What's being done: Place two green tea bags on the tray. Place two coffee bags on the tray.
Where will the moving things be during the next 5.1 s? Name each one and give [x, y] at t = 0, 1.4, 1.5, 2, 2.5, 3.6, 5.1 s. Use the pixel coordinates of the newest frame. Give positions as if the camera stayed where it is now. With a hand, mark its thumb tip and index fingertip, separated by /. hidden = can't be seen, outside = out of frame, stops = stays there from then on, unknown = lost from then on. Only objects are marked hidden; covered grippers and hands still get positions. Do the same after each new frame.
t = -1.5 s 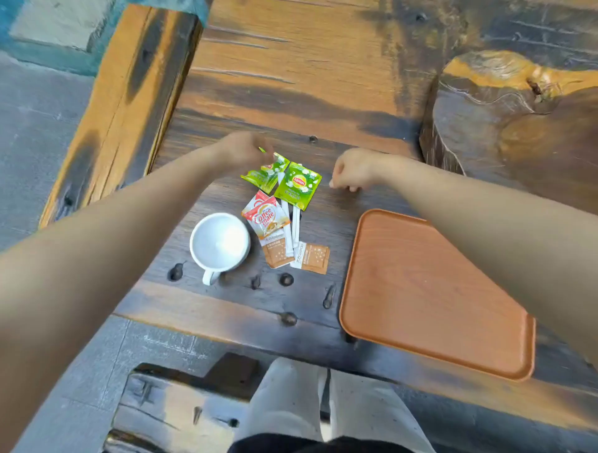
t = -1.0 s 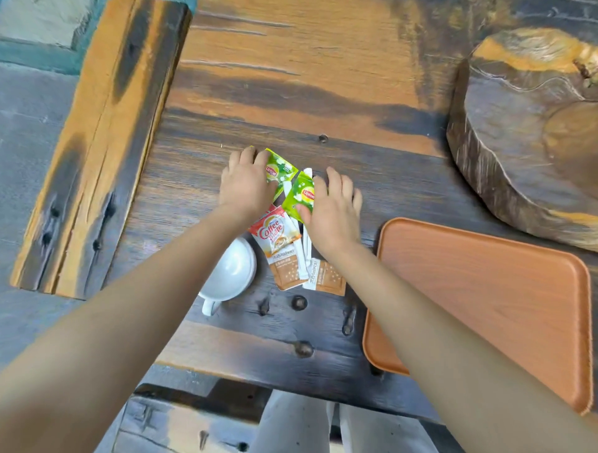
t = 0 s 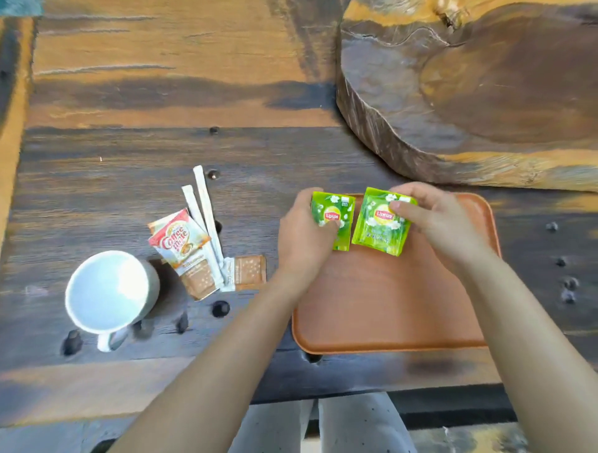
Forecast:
green Lipton tea bag: [384, 221] [366, 222] [360, 226] [374, 222] stops
Coffee-mate packet: [178, 238] [178, 238] [178, 238] [182, 232] [163, 215] [340, 279] [370, 300]
Coffee-mate packet: [161, 225] [161, 225] [161, 225] [167, 222] [176, 219] [428, 280] [500, 321]
left hand: [338, 220]/[322, 193] [336, 237]/[331, 214] [308, 236]/[308, 213] [189, 251]/[165, 211] [178, 223]/[158, 206] [322, 266]/[327, 255] [333, 286]/[324, 262]
right hand: [389, 207]/[385, 199] [358, 230]/[357, 211] [341, 226]/[337, 215] [203, 265]/[208, 235] [195, 264]/[202, 226] [414, 266]/[414, 257] [430, 281]/[437, 275]

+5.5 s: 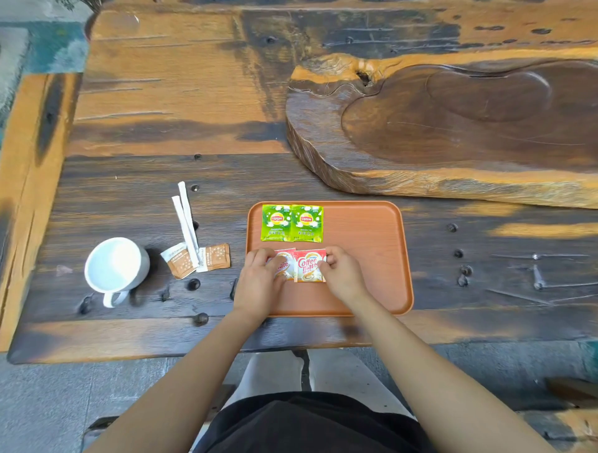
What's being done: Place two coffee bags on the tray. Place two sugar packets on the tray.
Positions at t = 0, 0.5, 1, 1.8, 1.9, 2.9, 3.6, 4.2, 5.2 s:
brown sugar packet: [178, 261] [178, 261] [178, 261] [178, 261] [178, 261] [190, 235] [279, 225] [290, 297] [287, 297]
brown sugar packet: [214, 257] [214, 257] [214, 257] [214, 257] [214, 257] [250, 215] [326, 208] [336, 289] [315, 299]
left hand: [282, 280]/[282, 264] [284, 279]/[284, 261] [281, 277]/[283, 259] [180, 232]/[178, 219] [175, 244]/[174, 227] [183, 219]/[191, 210] [274, 221]/[271, 218] [286, 297]/[280, 299] [285, 302]/[267, 287]
right hand: [322, 264]/[319, 259] [323, 262]/[330, 251] [305, 269]/[311, 254] [233, 232]/[237, 221] [220, 238]/[226, 225] [252, 211]/[252, 205] [331, 204]/[332, 202] [339, 286]/[340, 284] [322, 300]/[322, 285]

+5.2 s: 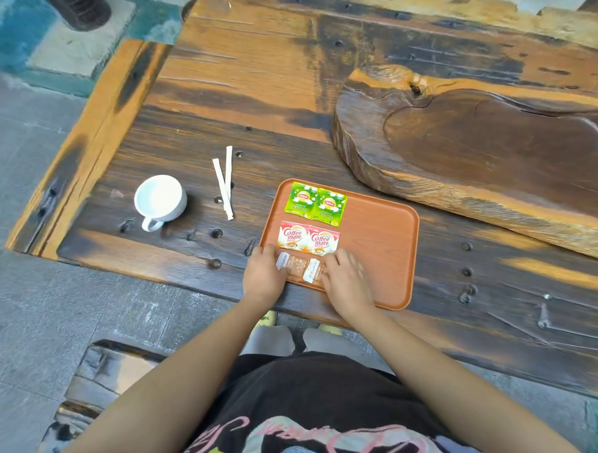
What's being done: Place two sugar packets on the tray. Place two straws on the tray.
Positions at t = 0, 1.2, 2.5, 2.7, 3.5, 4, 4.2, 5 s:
white wrapped straw: [228, 180] [228, 180] [236, 158] [250, 145] [369, 181] [390, 250] [387, 257] [387, 259]
white wrapped straw: [222, 189] [222, 189] [208, 172] [216, 156] [318, 179] [337, 238] [338, 243] [342, 249]
left hand: [289, 267]/[276, 252] [210, 158]/[207, 157] [220, 158]/[220, 161] [234, 143]/[234, 144] [335, 159]/[336, 156] [345, 216]/[359, 223] [346, 223]/[359, 226] [349, 229]/[355, 224]
right hand: [322, 274]/[325, 261] [277, 162]/[282, 166] [244, 156]/[238, 151] [253, 143]/[254, 136] [367, 164]/[371, 162] [389, 231]/[391, 228] [389, 243]/[394, 239] [399, 244]/[399, 237]

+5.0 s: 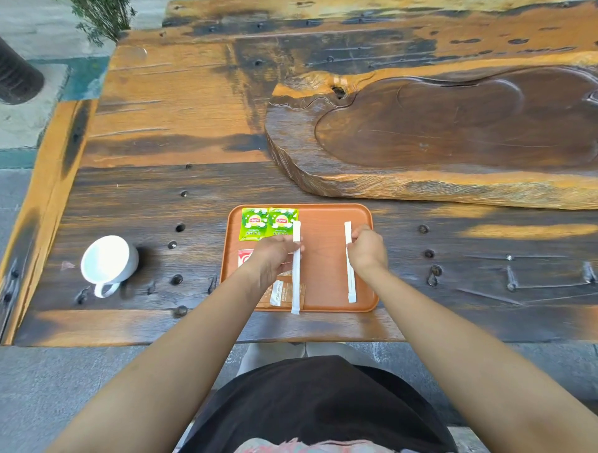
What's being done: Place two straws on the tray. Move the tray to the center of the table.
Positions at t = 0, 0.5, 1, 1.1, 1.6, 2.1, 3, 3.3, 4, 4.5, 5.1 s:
white wrapped straw: [296, 267] [316, 260] [305, 252] [302, 252] [313, 253] [313, 256] [460, 113] stops
orange-brown tray: [299, 257] [299, 257] [299, 257] [299, 257] [299, 257] [299, 257] [298, 257] [303, 258] [372, 192] [411, 149] [419, 138]
left hand: [300, 244]/[304, 239] [311, 235]/[307, 234] [309, 233]/[310, 232] [307, 231]/[308, 229] [233, 253]/[223, 248] [222, 261]/[223, 254] [220, 265]/[228, 260] [222, 268]/[231, 262] [278, 211]/[291, 201] [322, 166]/[326, 157] [334, 154]/[339, 145]
right hand: [357, 244]/[357, 237] [318, 260]/[316, 268] [306, 259]/[305, 260] [304, 261]/[303, 261] [322, 260]/[319, 261] [327, 265]/[327, 264] [373, 266]/[376, 261] [382, 267]/[381, 261] [456, 189]/[454, 185] [492, 149]/[489, 147] [504, 148]/[494, 141]

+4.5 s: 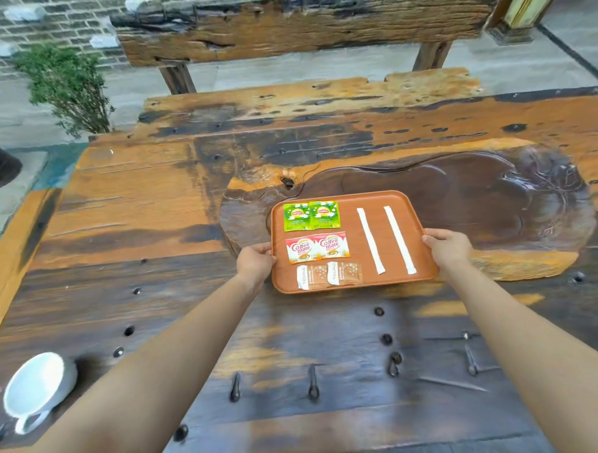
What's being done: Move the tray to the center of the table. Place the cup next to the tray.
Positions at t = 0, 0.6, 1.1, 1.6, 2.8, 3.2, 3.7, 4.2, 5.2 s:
orange-brown tray: [351, 241] [358, 227] [367, 215] [373, 208] [275, 230] stops
white cup: [40, 386] [40, 386] [40, 386] [40, 386] [40, 386] [40, 386] [50, 382] [75, 358] [255, 223]
left hand: [271, 259]/[276, 248] [284, 245]/[289, 234] [299, 227]/[299, 216] [306, 220]/[307, 213] [222, 309]/[228, 295] [133, 396]/[125, 366] [40, 418]/[39, 413] [68, 390]/[70, 394] [231, 237]/[231, 243]
right hand: [425, 235]/[424, 231] [437, 231]/[429, 222] [450, 227]/[441, 216] [452, 215]/[443, 205] [265, 252]/[262, 260] [167, 335]/[172, 315] [163, 349]/[171, 316] [209, 346]/[202, 323] [280, 332]/[284, 309]

